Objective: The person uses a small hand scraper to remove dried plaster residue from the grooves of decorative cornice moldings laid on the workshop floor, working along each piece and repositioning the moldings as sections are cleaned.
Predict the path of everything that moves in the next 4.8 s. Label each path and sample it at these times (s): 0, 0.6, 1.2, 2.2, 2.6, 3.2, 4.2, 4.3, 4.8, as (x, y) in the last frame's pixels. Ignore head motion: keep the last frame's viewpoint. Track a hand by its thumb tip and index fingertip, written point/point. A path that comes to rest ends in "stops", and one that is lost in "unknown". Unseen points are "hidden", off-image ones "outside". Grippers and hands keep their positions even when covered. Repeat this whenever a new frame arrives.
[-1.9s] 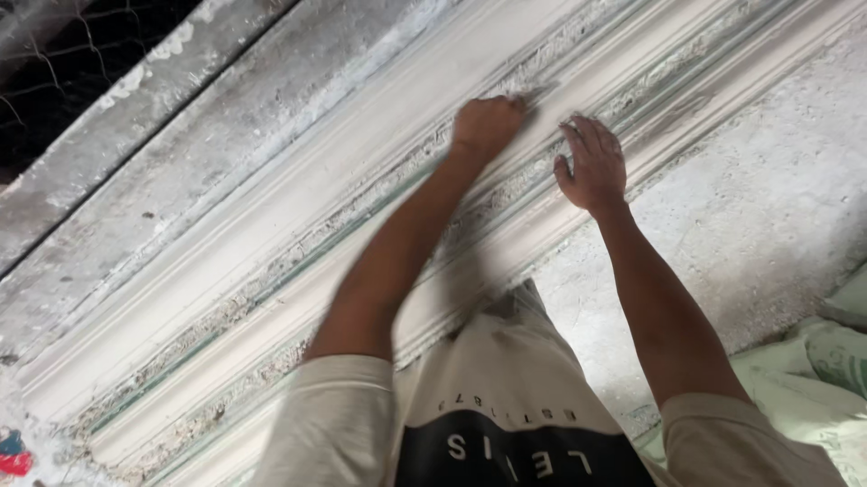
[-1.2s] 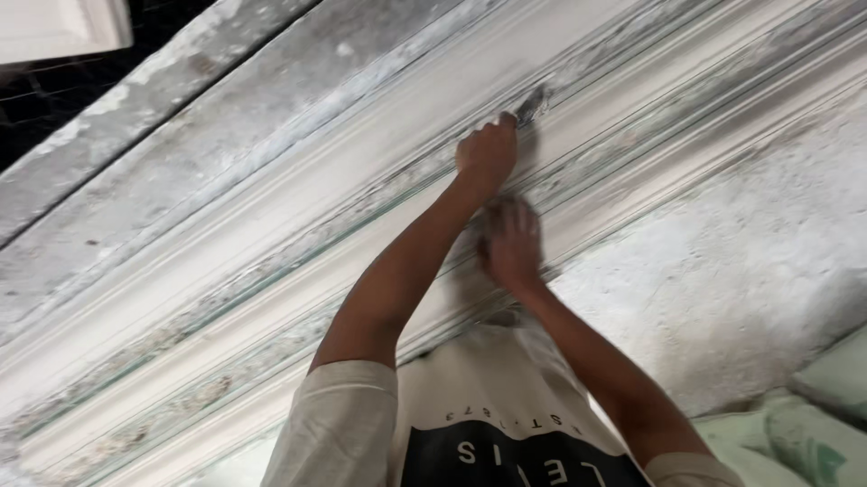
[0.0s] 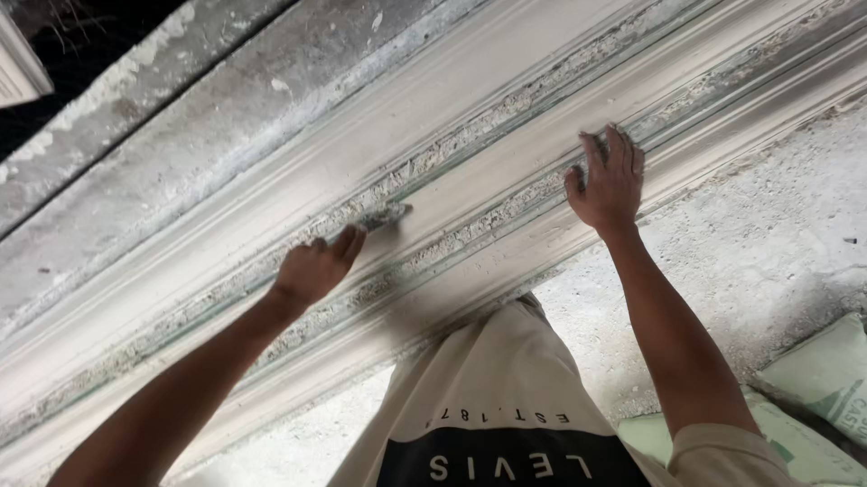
small metal hand scraper: (368, 222) (469, 152) (674, 29) (525, 129) (697, 23) (666, 41) (687, 7) (619, 49) outside
left hand: (349, 246)/(367, 218) (457, 170)/(471, 148) (660, 42)/(664, 3) (504, 158)/(519, 129) (679, 49)/(680, 35) (644, 72)/(648, 55) (686, 25)/(659, 26) (621, 60)/(602, 61) outside
right hand: (573, 170)/(582, 133) (577, 167)/(585, 132) (600, 168)/(612, 129) (724, 81)/(750, 38) (728, 74)/(757, 28) (706, 86)/(734, 47) outside outside outside

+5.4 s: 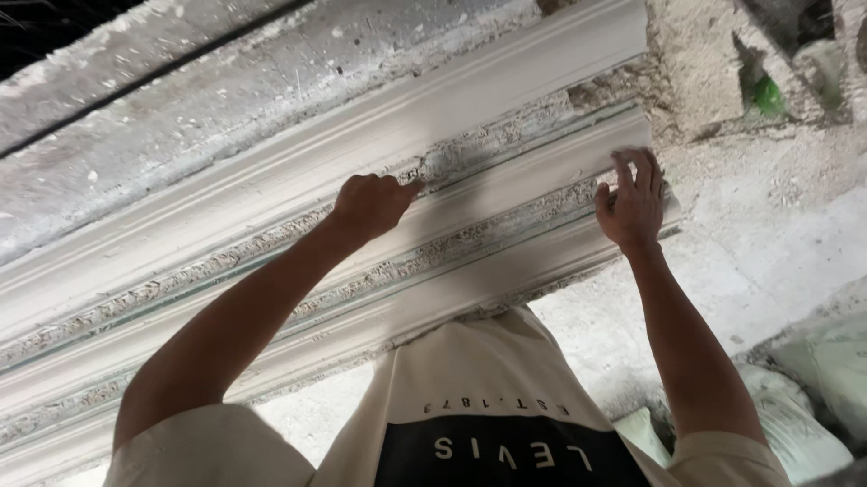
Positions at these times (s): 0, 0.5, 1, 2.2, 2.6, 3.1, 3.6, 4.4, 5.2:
small metal hand scraper: (417, 187) (427, 186) (426, 185) (482, 163) (446, 172) (499, 148) (618, 113) (618, 112) (378, 321)
left hand: (410, 198)/(423, 184) (414, 199)/(424, 182) (411, 207)/(420, 186) (458, 182)/(468, 165) (429, 189)/(440, 169) (484, 166)/(501, 144) (612, 121)/(618, 102) (613, 119)/(612, 111) (388, 345)/(369, 330)
right hand: (604, 186)/(613, 156) (600, 187)/(615, 156) (600, 185)/(614, 154) (595, 185)/(611, 155) (590, 190)/(607, 158) (592, 187)/(606, 155) (584, 191)/(597, 157) (599, 183)/(606, 152) (488, 233)/(482, 216)

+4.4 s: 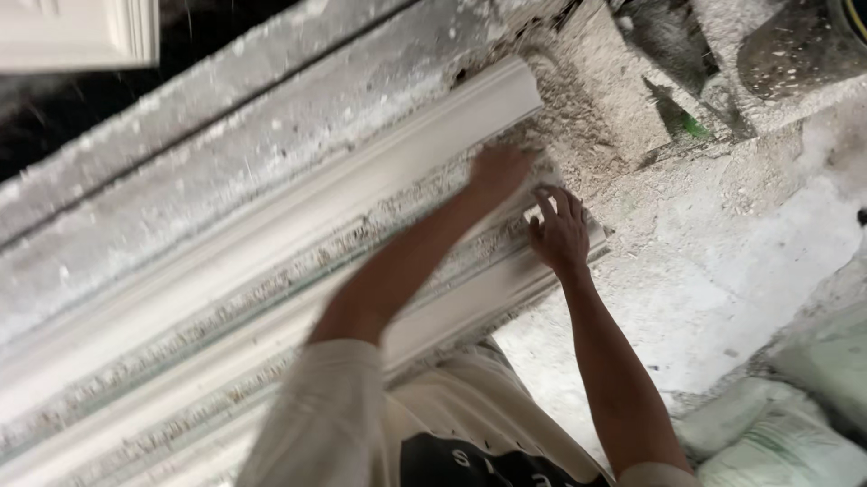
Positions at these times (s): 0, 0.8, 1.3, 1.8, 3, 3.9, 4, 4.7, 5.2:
small metal hand scraper: (534, 156) (348, 377) outside outside outside outside outside outside outside
left hand: (531, 161)/(529, 155) (361, 402)/(340, 388) outside outside outside outside outside outside outside
right hand: (536, 218)/(535, 190) (442, 277)/(433, 262) (249, 481)/(264, 473) outside outside outside outside outside outside

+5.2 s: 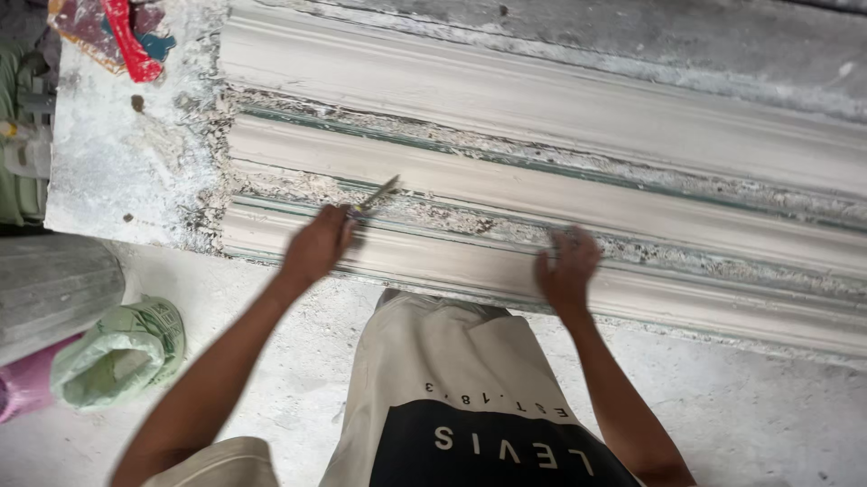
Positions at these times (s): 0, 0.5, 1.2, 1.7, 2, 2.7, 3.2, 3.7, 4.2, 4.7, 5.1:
small metal hand scraper: (364, 204) (320, 169) (429, 189) (419, 189) (476, 198) (504, 203) (513, 203) (543, 209) (605, 225) (642, 232) (701, 241)
left hand: (348, 221)/(344, 208) (305, 177)/(331, 169) (399, 190)/(435, 184) (401, 192)/(429, 188) (450, 204)/(476, 194) (486, 212)/(512, 205) (499, 203)/(514, 197) (523, 212)/(534, 201) (576, 226)/(598, 221) (616, 230)/(638, 226) (677, 240)/(694, 237)
right hand: (544, 250)/(556, 231) (596, 249)/(630, 242) (597, 251)/(634, 243) (595, 254)/(630, 245) (595, 250)/(632, 240) (594, 248)/(634, 239) (586, 249)/(631, 244) (685, 270)/(732, 267) (741, 272)/(773, 264) stops

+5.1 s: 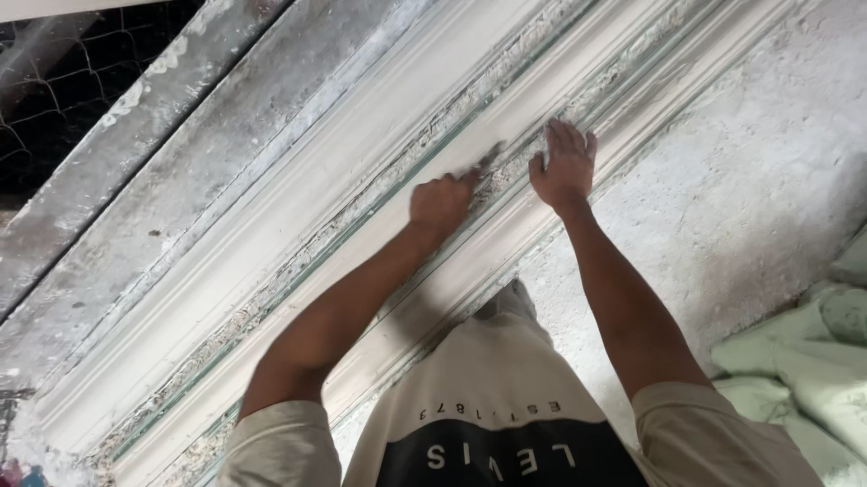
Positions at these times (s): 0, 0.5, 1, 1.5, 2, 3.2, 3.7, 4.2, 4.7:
small metal hand scraper: (478, 168) (515, 136) (498, 151) (501, 147) (522, 127) (580, 78) (613, 49) (634, 20) outside
left hand: (461, 189)/(473, 169) (497, 157)/(502, 143) (484, 176)/(489, 150) (489, 164)/(493, 144) (512, 150)/(514, 129) (564, 98)/(567, 79) (592, 72)/(600, 50) (610, 61)/(617, 35) (636, 29)/(647, 5)
right hand: (535, 149)/(546, 116) (527, 154)/(550, 118) (635, 52)/(651, 22) (635, 54)/(650, 23) (637, 53)/(651, 18) outside outside outside outside

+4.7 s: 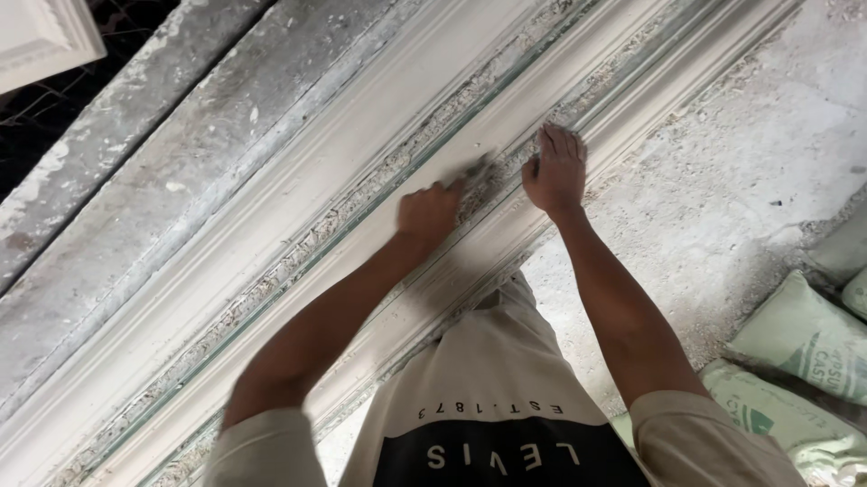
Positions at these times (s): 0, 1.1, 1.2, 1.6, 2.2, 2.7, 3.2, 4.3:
small metal hand scraper: (469, 177) (451, 198) (465, 184) (467, 186) (501, 157) (561, 97) (672, 19) (529, 140)
left hand: (442, 208)/(455, 182) (450, 211)/(453, 187) (459, 202)/(464, 180) (467, 196)/(468, 175) (480, 188)/(485, 165) (542, 134)/(544, 111) (676, 27)/(672, 19) (547, 150)/(549, 132)
right hand: (533, 154)/(540, 120) (612, 69)/(632, 23) (615, 71)/(634, 26) (621, 68)/(632, 23) (627, 66)/(633, 25) (625, 61)/(640, 16) outside outside

